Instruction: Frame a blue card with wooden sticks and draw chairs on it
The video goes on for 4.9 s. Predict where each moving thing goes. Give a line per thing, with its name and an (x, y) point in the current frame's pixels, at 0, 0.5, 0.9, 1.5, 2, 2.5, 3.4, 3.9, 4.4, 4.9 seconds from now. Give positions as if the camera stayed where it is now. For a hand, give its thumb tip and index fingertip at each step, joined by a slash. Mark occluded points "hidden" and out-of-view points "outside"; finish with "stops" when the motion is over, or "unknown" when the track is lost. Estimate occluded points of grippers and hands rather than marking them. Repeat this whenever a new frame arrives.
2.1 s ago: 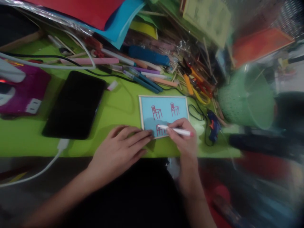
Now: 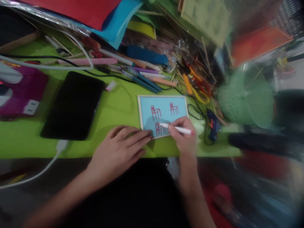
white marker with red tip: (177, 129) (181, 127) (192, 127) (189, 128) (178, 131) stops
right hand: (169, 125)/(173, 128) (174, 124)/(177, 126) (188, 122)/(189, 124) (184, 125)/(186, 125) (168, 129)/(172, 130) stops

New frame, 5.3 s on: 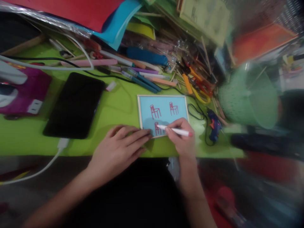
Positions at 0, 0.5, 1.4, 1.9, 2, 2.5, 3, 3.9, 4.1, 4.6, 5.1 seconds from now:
white marker with red tip: (175, 130) (176, 130) (205, 129) (206, 132) (207, 132) (191, 124) (190, 124) (190, 126) stops
left hand: (142, 145)/(152, 136) (143, 145)/(151, 135) (143, 144)/(151, 136) (139, 144)/(149, 132) (138, 145)/(148, 132) (136, 140)/(145, 132) stops
right hand: (166, 128)/(170, 130) (167, 127)/(171, 130) (201, 124)/(203, 127) (206, 130)/(204, 128) (206, 129)/(204, 127) (184, 123)/(186, 123) (182, 122)/(184, 123) (182, 124)/(185, 126) (182, 125)/(185, 128) (182, 126)/(185, 130) (184, 124)/(186, 126)

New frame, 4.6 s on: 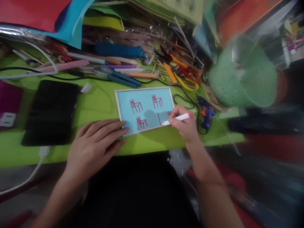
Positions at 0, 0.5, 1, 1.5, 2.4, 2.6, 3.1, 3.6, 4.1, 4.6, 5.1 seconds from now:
right hand: (168, 118)/(172, 121) (169, 116)/(172, 118) (168, 116)/(171, 118) (169, 116)/(172, 118) (173, 114)/(176, 117) (173, 114)/(176, 117) (174, 114)/(176, 117) (174, 114)/(177, 117) (174, 117)/(177, 119) (174, 117)/(177, 120) (171, 113)/(175, 114)

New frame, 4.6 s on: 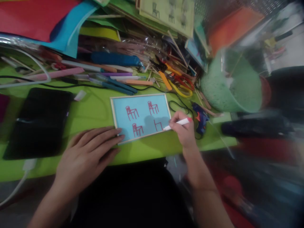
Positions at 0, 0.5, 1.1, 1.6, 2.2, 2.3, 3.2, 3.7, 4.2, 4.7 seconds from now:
right hand: (170, 123)/(172, 126) (167, 120)/(171, 121) (165, 120)/(168, 121) (166, 121)/(170, 124) (167, 124)/(171, 126) (167, 124)/(171, 127) (169, 120)/(172, 123) (167, 120)/(171, 123) (168, 120)/(171, 123) (171, 118)/(175, 121)

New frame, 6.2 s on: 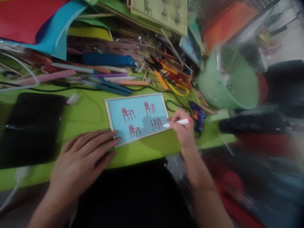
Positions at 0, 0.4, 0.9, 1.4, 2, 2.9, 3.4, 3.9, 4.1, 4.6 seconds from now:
white marker with red tip: (177, 123) (177, 123) (176, 115) (169, 118) (168, 120) (173, 120) (172, 121) (171, 122) (170, 123) (175, 120)
right hand: (170, 121)/(174, 125) (170, 122)/(174, 125) (168, 115)/(169, 111) (162, 119)/(165, 118) (161, 120)/(164, 120) (165, 119)/(168, 120) (164, 121)/(167, 122) (163, 122)/(166, 123) (163, 123)/(166, 124) (167, 119)/(170, 121)

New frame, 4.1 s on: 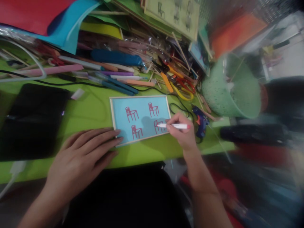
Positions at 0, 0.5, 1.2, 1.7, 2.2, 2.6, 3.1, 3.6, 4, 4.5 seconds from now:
white marker with red tip: (174, 126) (179, 124) (180, 122) (179, 123) (181, 123) (176, 124) stops
right hand: (166, 126)/(169, 127) (171, 122)/(174, 124) (172, 120)/(176, 123) (171, 122)/(174, 125) (173, 120)/(176, 122) (169, 122)/(172, 123) (166, 125)/(169, 125) stops

